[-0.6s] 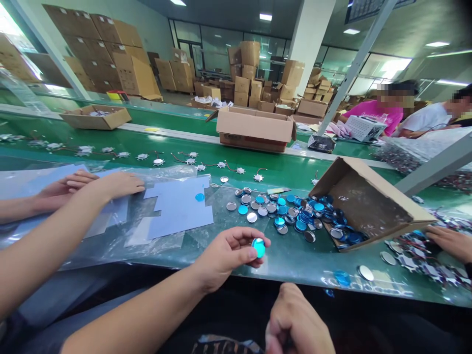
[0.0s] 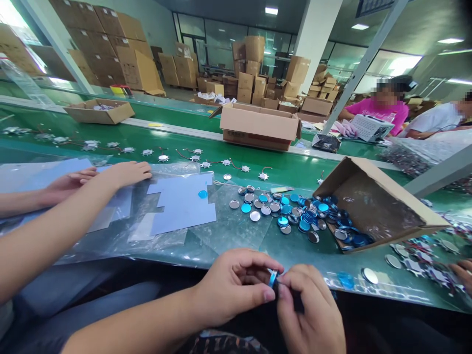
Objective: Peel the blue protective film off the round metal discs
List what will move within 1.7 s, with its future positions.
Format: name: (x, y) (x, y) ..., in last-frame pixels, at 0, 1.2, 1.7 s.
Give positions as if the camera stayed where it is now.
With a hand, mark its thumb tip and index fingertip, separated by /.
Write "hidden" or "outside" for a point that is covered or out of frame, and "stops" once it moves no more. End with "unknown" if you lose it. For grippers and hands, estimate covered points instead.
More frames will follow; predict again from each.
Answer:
round metal disc: (273, 279) (264, 261) (275, 280)
left hand: (276, 299)/(282, 272) (267, 267)/(270, 251) (276, 289)/(282, 273)
right hand: (284, 288)/(281, 288) (292, 297)/(301, 314) (289, 286)/(291, 295)

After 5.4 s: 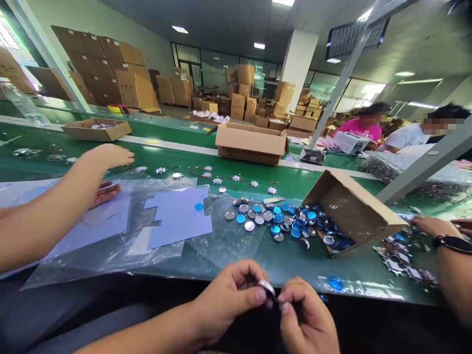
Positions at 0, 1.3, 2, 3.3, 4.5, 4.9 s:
round metal disc: (268, 290) (363, 284) (356, 272) stops
round metal disc: (249, 225) (249, 225) (244, 231) (251, 282) (259, 289) (263, 292)
left hand: (267, 299)/(260, 290) (243, 237)/(248, 233) (244, 225)/(245, 226) (247, 296)/(258, 285) (255, 296)/(265, 295) (269, 290)/(261, 299)
right hand: (283, 305)/(278, 309) (364, 287)/(372, 300) (295, 273)/(295, 268) (266, 291)/(263, 293) (271, 297)/(269, 308) (268, 303)/(266, 312)

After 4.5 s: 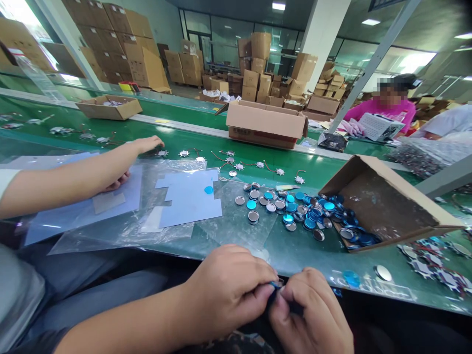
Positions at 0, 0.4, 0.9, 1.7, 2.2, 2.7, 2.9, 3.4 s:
round metal disc: (275, 286) (279, 289) (272, 255) (381, 272) (389, 271) stops
metal disc with blue film: (253, 216) (253, 216) (253, 216) (255, 215) (284, 241) (290, 265) (288, 268) (285, 277)
blue protective film piece: hidden (280, 289) (293, 272) (358, 285) (401, 294) stops
left hand: (269, 290)/(280, 290) (285, 286)/(274, 292) (268, 241)/(265, 253) (254, 216)/(256, 214) (277, 242)/(275, 241) (282, 270)/(295, 263) (284, 280)/(295, 272) (279, 286)/(291, 282)
right hand: (286, 292)/(285, 305) (282, 297)/(280, 308) (305, 297)/(298, 286) (384, 275)/(389, 284) (342, 279)/(345, 272) (289, 279)/(291, 282) (296, 279)/(297, 281) (297, 283)/(296, 287)

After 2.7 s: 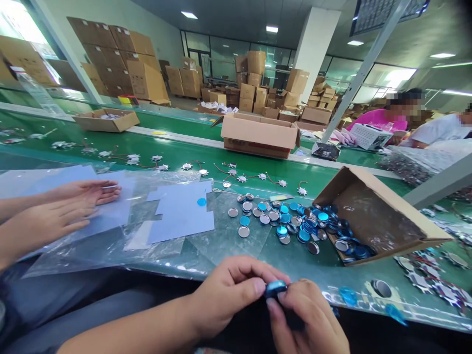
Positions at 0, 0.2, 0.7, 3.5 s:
metal disc with blue film: (276, 288) (274, 291) (270, 302) (267, 296)
left hand: (270, 293)/(282, 285) (273, 304)/(283, 295) (267, 310)/(278, 307) (267, 301)/(275, 298)

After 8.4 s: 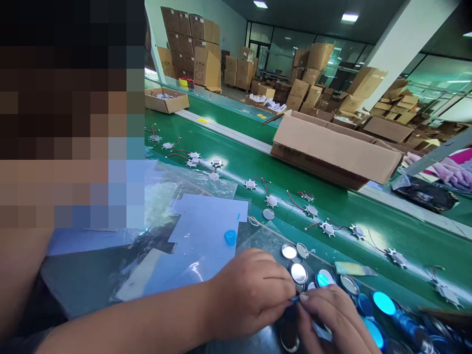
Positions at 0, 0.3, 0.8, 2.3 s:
right hand: (304, 310)/(302, 306) (305, 312)/(305, 318) (310, 311)/(310, 315) (300, 312)/(305, 326)

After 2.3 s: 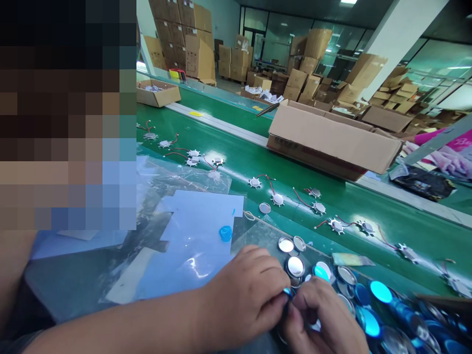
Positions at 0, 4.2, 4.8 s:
metal disc with blue film: (288, 293) (288, 298) (283, 280)
left hand: (282, 300)/(283, 300) (262, 303)/(278, 312) (273, 282)/(285, 267)
right hand: (297, 306)/(301, 320) (305, 291)/(304, 288) (293, 285)/(289, 275)

